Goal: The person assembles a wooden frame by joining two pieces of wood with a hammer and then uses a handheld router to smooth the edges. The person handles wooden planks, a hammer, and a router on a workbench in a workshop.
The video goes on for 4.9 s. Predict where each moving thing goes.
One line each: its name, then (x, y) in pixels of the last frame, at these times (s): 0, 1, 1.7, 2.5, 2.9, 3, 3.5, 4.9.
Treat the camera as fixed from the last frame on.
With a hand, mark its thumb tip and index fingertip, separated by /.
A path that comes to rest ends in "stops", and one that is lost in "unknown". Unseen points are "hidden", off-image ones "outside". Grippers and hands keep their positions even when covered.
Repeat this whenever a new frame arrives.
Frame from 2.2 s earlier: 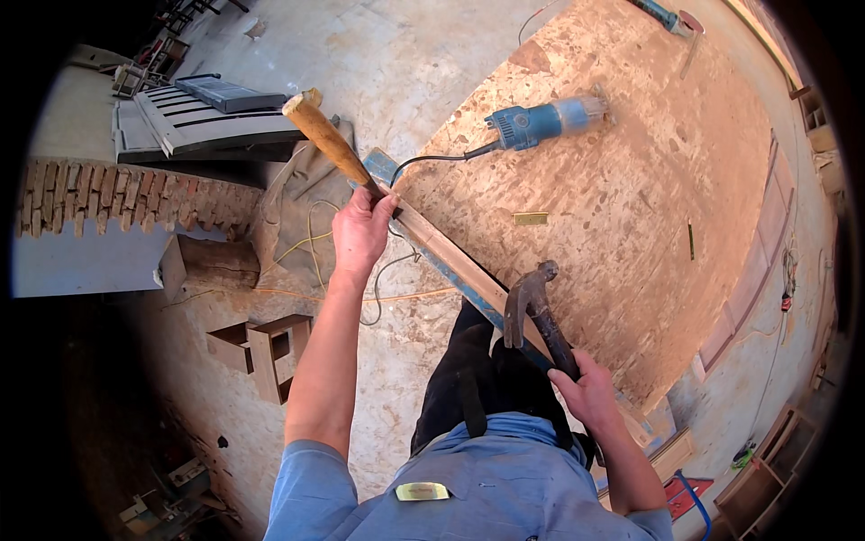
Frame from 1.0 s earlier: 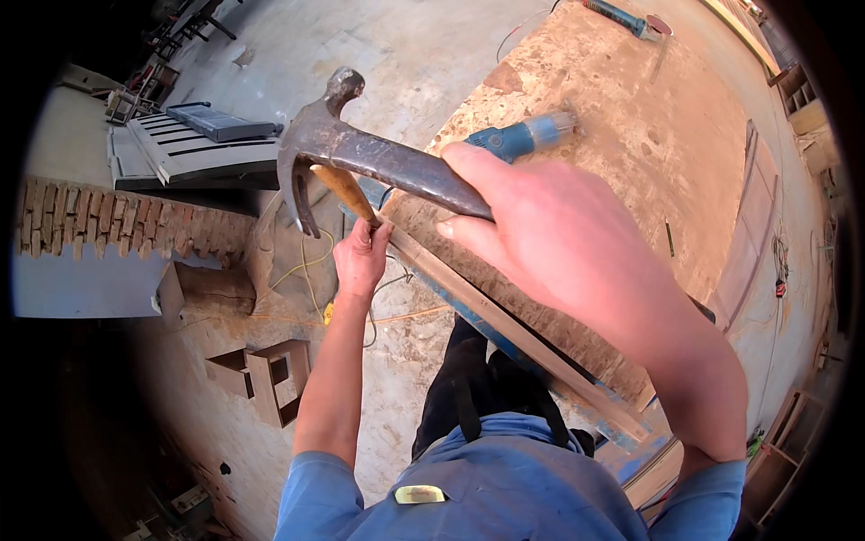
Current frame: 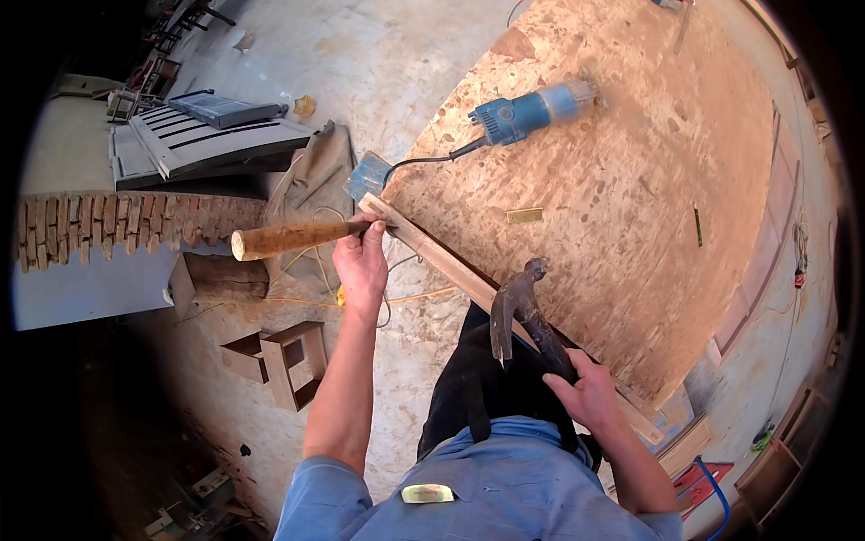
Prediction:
claw hammer with dark handle: (541, 333) (541, 332) (540, 332) (539, 330) (535, 306) (513, 277) (378, 220) (560, 331)
wood-handled chisel: (311, 235) (317, 246) (324, 247) (329, 228) (340, 214) (340, 210) hidden (327, 234)
right hand: (545, 379)/(560, 355) (545, 380)/(560, 356) (547, 380)/(560, 357) (549, 381)/(558, 358) (548, 361)/(560, 331) (537, 348)/(553, 294) (470, 304)/(456, 208) (569, 380)/(581, 344)

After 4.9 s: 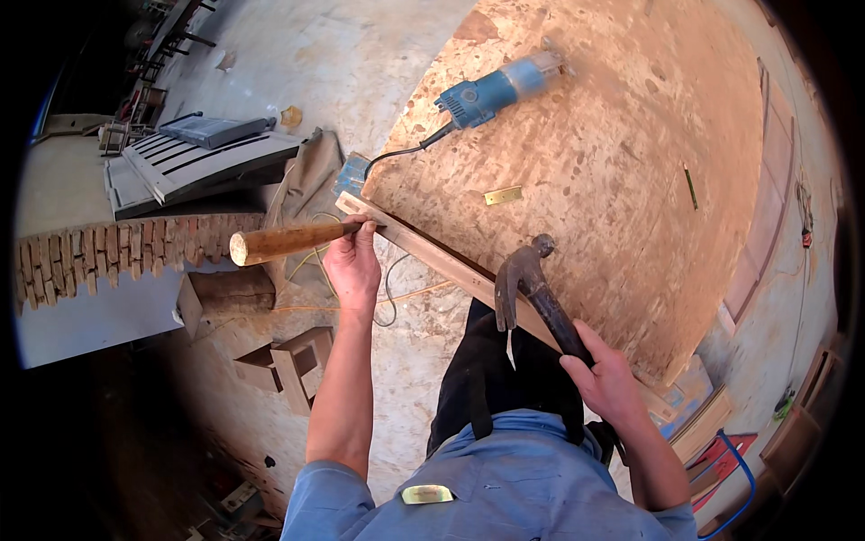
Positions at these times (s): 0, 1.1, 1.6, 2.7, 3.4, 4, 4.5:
claw hammer with dark handle: (550, 311) (465, 229) (333, 212) (561, 268) (554, 276) (551, 280) (546, 275)
wood-handled chisel: (308, 237) (312, 210) hidden (315, 233) (310, 240) (307, 244) (313, 239)
right hand: (564, 362)/(574, 322) (513, 309)/(524, 233) (440, 288)/(423, 198) (582, 327)/(592, 282) (573, 332)/(584, 287) (568, 335)/(581, 291) (565, 331)/(574, 285)

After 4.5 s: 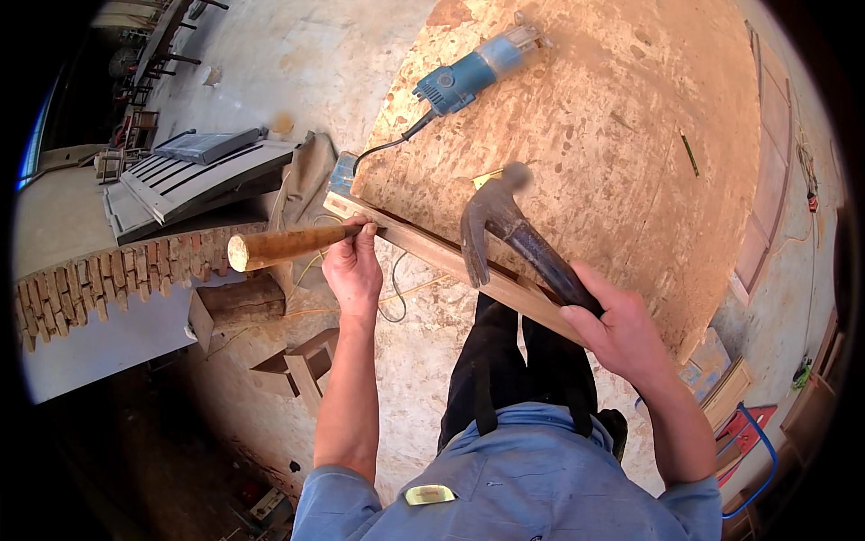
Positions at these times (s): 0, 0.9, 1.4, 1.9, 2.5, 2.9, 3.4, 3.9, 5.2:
claw hammer with dark handle: (541, 257) (359, 248) (406, 221) (691, 370) (682, 432) (666, 451) (654, 453) (652, 455) (676, 449)
wood-handled chisel: (304, 242) (317, 227) (324, 219) (281, 206) (576, 333) (639, 336) (646, 340) (644, 340) (646, 347)
left hand: (370, 225)/(365, 222) (375, 231)/(370, 224) (368, 223)/(365, 222) (361, 207)/(366, 200) (620, 358)/(623, 352) (657, 370)/(658, 366) stops
right hand: (565, 315)/(572, 266) (435, 308)/(410, 223) (476, 293)/(489, 228) (672, 398)/(684, 369) (662, 457)/(677, 434) (650, 472)/(662, 452) (635, 475)/(648, 457) (634, 477)/(645, 459) (654, 475)/(669, 455)

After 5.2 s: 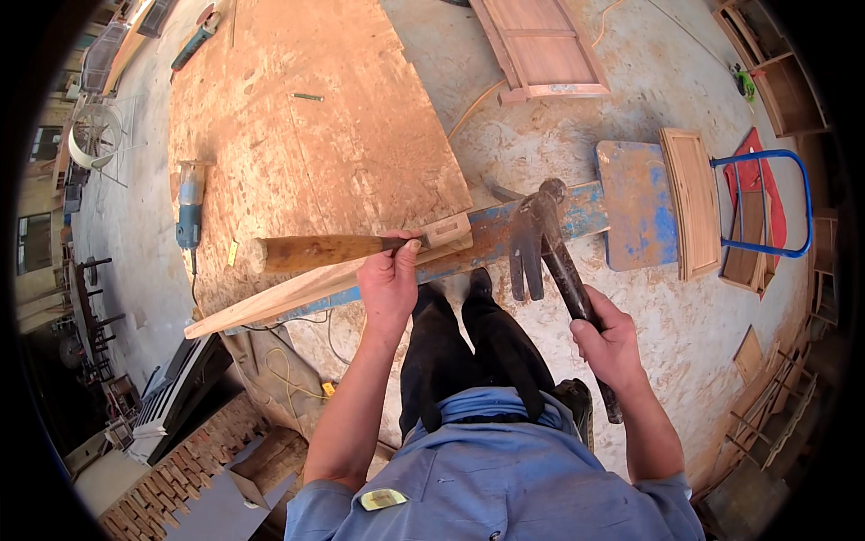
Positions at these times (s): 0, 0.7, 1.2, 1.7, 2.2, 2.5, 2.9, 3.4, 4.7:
claw hammer with dark handle: (568, 277) (455, 235) (490, 211) (564, 280) (550, 286) (548, 287) (545, 286) (536, 269) (340, 245)
wood-handled chisel: (343, 248) (365, 235) (381, 226) (290, 237) (294, 243) (294, 242) (297, 242) (300, 255) hidden
left hand: (412, 241)/(413, 238) (420, 242)/(415, 238) (424, 238)/(420, 230) (363, 239)/(360, 240) (367, 245)/(361, 250) (364, 246)/(360, 249) (367, 245)/(362, 250) (373, 248)/(366, 251) (382, 257)/(378, 254)
right hand: (570, 327)/(573, 290) (557, 313)/(536, 213) (574, 290)/(566, 196) (569, 323)/(574, 286) (560, 329)/(562, 294) (557, 329)/(560, 294) (555, 329)/(558, 294) (548, 315)/(549, 275) (387, 294)/(391, 216)

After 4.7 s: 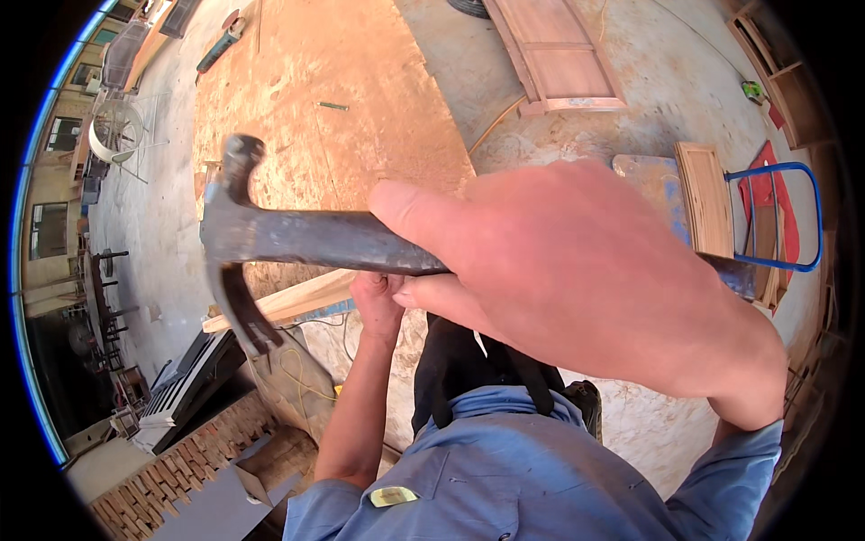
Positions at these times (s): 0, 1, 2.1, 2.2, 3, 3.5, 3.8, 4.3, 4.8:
claw hammer with dark handle: (372, 242) (546, 265) (558, 298) (558, 298) (507, 208) (396, 120) (422, 166) (551, 246) (566, 240)
wood-handled chisel: hidden (312, 240) (330, 214) (334, 212) (366, 201) (369, 201) (366, 204) (351, 202) (355, 194)
left hand: (401, 262)/(397, 259) (381, 241)/(381, 240) (393, 235)/(390, 231) (394, 236)/(394, 230) (408, 238)/(406, 236) (413, 240)/(406, 237) (412, 240)/(406, 238) (407, 233)/(408, 230) (409, 230)/(410, 229)
right hand: (410, 286)/(416, 219) (561, 312)/(558, 270) (565, 334)/(567, 305) (565, 333)/(568, 304) (544, 282)/(547, 216) (492, 265)/(474, 149) (521, 251)/(499, 152) (569, 304)/(572, 251) (580, 297)/(584, 251)

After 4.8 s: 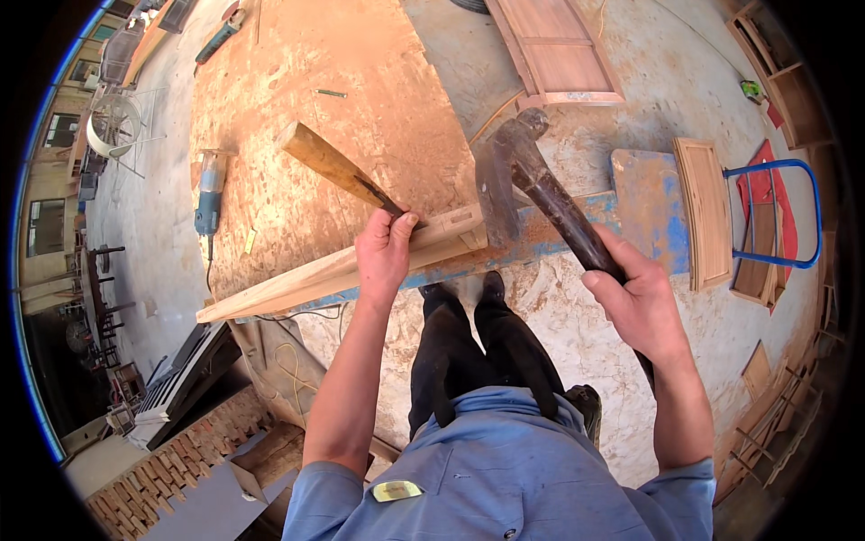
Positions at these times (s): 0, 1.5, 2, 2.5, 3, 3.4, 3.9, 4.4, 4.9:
claw hammer with dark handle: (568, 220) (492, 148) (553, 186) (550, 180) (522, 166) (491, 153) (465, 151) (464, 135) (484, 132)
wood-handled chisel: (353, 179) (375, 187) (371, 167) (370, 164) (375, 157) (392, 172) (394, 176) (391, 177) (388, 171)
left hand: (408, 216)/(408, 214) (418, 215)/(416, 214) (424, 208)/(426, 210) (424, 207)/(423, 208) (422, 209)/(423, 211) (431, 209)/(425, 208) (433, 210)/(428, 207) (435, 218)/(431, 216) (434, 216)/(431, 216)
right hand: (583, 279)/(586, 232) (556, 241)/(553, 155) (580, 261)/(584, 202) (580, 250)/(583, 195) (562, 242)/(570, 178) (545, 235)/(546, 161) (534, 221)/(530, 149) (551, 202)/(535, 128) (559, 218)/(551, 130)

